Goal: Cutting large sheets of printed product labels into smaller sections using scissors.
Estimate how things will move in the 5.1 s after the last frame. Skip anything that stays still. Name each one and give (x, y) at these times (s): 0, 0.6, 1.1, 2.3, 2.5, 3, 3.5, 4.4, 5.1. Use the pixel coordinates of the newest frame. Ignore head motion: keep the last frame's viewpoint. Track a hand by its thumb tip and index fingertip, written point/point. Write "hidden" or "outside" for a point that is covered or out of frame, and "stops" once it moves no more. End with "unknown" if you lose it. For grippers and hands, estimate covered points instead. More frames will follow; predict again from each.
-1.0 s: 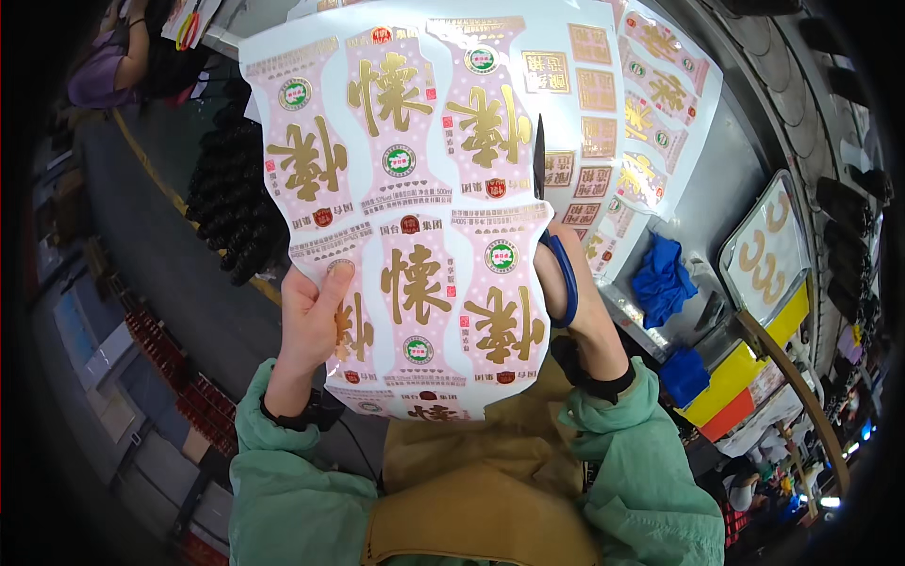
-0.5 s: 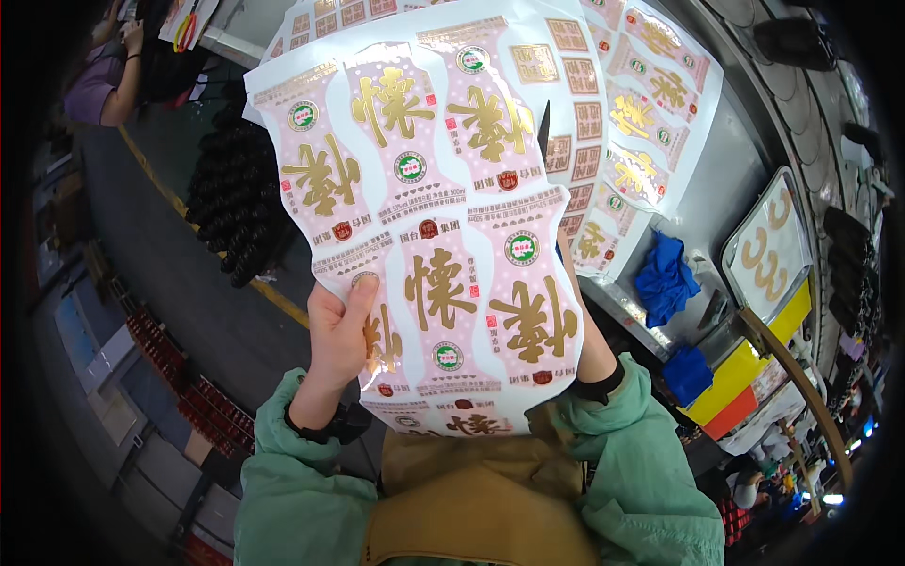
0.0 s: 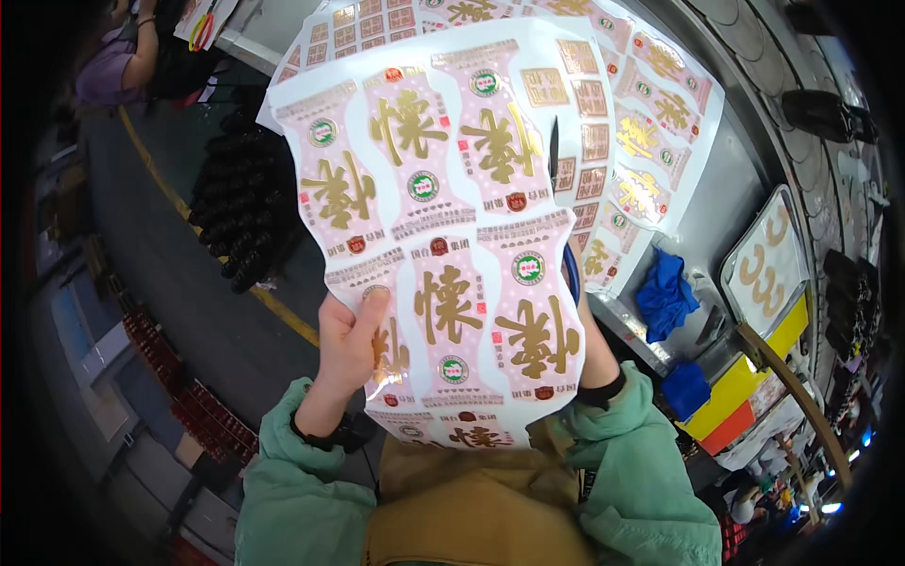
pink label sheet with large gold characters: (436, 238) (406, 256) (405, 261) (401, 219) (398, 210) (437, 182) (430, 145) (418, 53) (544, 129)
blue-handled scissors: (563, 226) (568, 224) (554, 227) (532, 158) (511, 56) (529, 29) (545, 23) (607, 79) hidden
strip of small square gold labels: (585, 163) (614, 179) (594, 183) (560, 144) (561, 132) (565, 96) (580, 103) (512, 116) (512, 116)
left hand: (379, 293)/(385, 267) (337, 285)/(345, 254) (332, 295)/(340, 263) (344, 285)/(356, 261) (344, 281)/(355, 253) (381, 268)/(390, 242) (366, 240)/(379, 216) (384, 100)/(394, 94) (470, 172)/(461, 148)
right hand: (517, 253)/(508, 232) (553, 242)/(556, 266) (533, 233)/(534, 259) (464, 190)/(456, 144) (456, 167)/(456, 133) (471, 107)/(466, 77) (512, 94)/(503, 69) (596, 81)/(612, 105) (622, 222)/(629, 206)

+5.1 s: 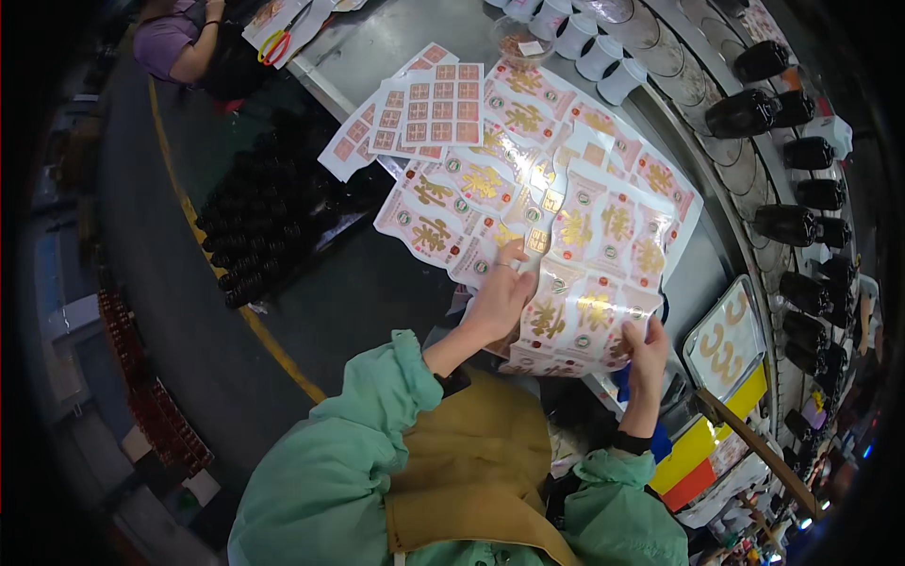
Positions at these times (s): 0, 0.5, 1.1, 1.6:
pink label sheet with large gold characters: (597, 272) (611, 283) (591, 213) (591, 213)
strip of small square gold labels: (539, 226) (533, 264) (456, 235) (424, 136)
left hand: (528, 281)/(522, 256) (482, 337)/(475, 318) (380, 316)/(385, 291) (358, 163)/(351, 150)
right hand: (626, 327)/(632, 312) (653, 310)/(675, 294) (485, 202)/(495, 172) (441, 105)/(460, 90)

